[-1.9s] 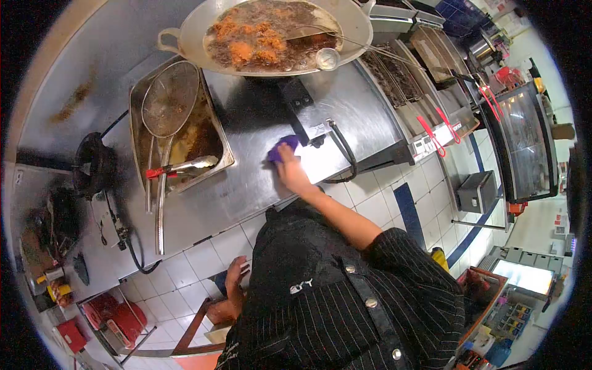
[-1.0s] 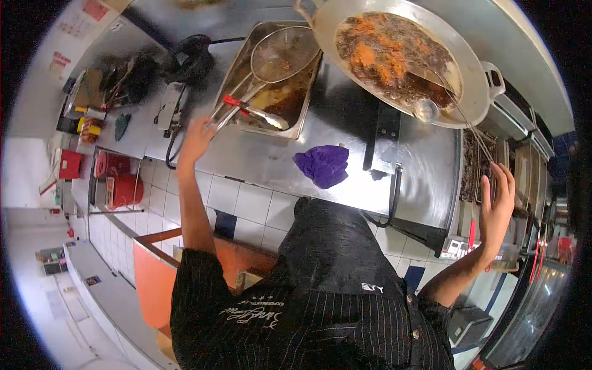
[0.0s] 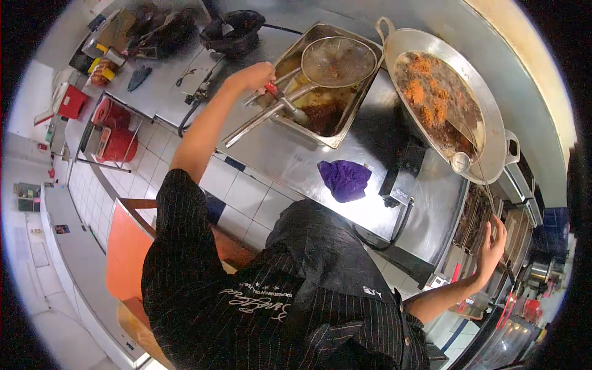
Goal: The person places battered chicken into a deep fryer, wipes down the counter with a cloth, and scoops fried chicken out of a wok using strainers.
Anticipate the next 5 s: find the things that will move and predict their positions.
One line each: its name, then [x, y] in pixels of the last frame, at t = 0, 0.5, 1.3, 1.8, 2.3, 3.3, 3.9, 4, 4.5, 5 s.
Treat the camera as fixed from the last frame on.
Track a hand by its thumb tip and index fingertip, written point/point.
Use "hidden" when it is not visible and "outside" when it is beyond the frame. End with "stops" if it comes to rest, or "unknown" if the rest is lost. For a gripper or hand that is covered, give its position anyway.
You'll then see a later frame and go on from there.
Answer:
metal tongs with red band: [285, 102] [285, 81] [270, 94] [290, 86] stops
large mesh strainer with thick steel handle: [307, 88] [307, 88] [307, 88] [312, 89] [299, 58] [278, 38] [307, 4] outside [414, 42] [422, 82]
small skimmer with thin long handle: [477, 159] [477, 159] [477, 159] [479, 159] [478, 161] [482, 163] [491, 171] [492, 170] [501, 179] [516, 180]
left hand: [273, 80]/[269, 80] [278, 63]/[273, 54] [267, 84]/[258, 79] [265, 131]/[268, 135] [247, 138]/[243, 120] [227, 138]/[219, 127] [240, 119]/[234, 110] [242, 106]/[235, 100] [395, 90]/[378, 93] [404, 106]/[389, 114]
right hand: [491, 223]/[496, 214] [490, 221]/[494, 212] [493, 219]/[498, 210] [493, 213]/[499, 200] [490, 208]/[495, 201] [494, 211]/[499, 203] [499, 221]/[503, 213] [500, 222]/[503, 214] [508, 224]/[510, 213] [525, 212]/[523, 206]

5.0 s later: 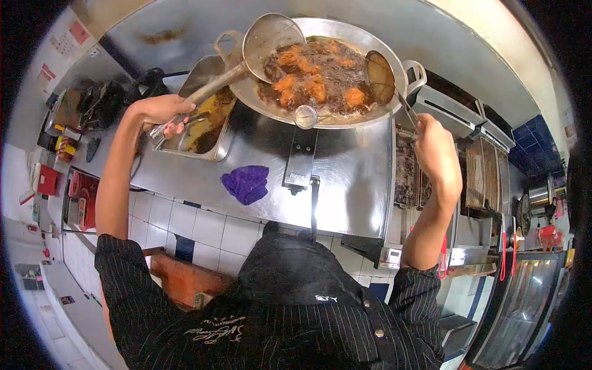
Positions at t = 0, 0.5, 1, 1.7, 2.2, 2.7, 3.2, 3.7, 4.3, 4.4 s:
large mesh strainer with thick steel handle: [241, 69] [253, 68] [262, 73] [276, 81] [261, 76] [254, 73] [251, 72] [244, 67] [246, 73] [246, 75]
small skimmer with thin long handle: [396, 94] [388, 75] [363, 63] [332, 50] [350, 33] [321, 34] [363, 47] [355, 83] [353, 67] [357, 64]
batch of fried chicken pieces: [303, 76] [303, 76] [303, 76] [310, 64] [301, 61] [298, 55] [304, 56] [308, 50] [317, 62] [319, 64]
left hand: [193, 104]/[183, 117] [200, 90]/[188, 104] unknown
right hand: [422, 121]/[421, 118] [400, 86]/[402, 88] unknown

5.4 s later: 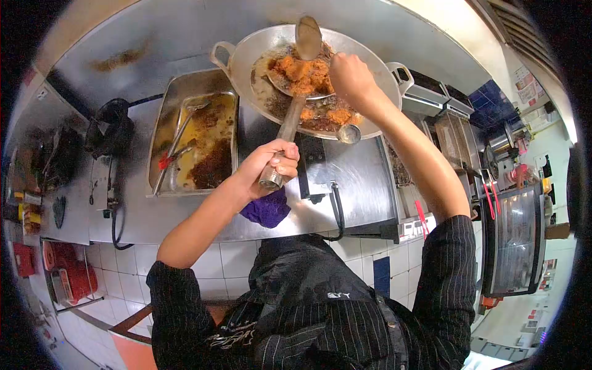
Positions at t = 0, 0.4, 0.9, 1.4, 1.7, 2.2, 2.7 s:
large mesh strainer with thick steel handle: [298, 101] [293, 100] [284, 87] [275, 84] [273, 81] [276, 78] [283, 77]
small skimmer with thin long handle: [318, 49] [366, 51] [394, 95] [374, 86] [351, 105] [343, 104] [363, 100]
batch of fried chicken pieces: [302, 74] [301, 72] [298, 60] [290, 59] [288, 58] [294, 55] [303, 53]
left hand: [290, 140]/[292, 145] [287, 143]/[278, 147] [270, 127]/[263, 131] [253, 128]/[249, 130] [253, 125]/[251, 128] [255, 124]/[252, 128] [251, 122]/[256, 127]
right hand: [338, 69]/[340, 71] [395, 66]/[398, 68] [432, 97]/[434, 100] [448, 47]/[444, 56] [411, 60]/[406, 72] [382, 103]/[381, 112] [402, 106]/[402, 114]

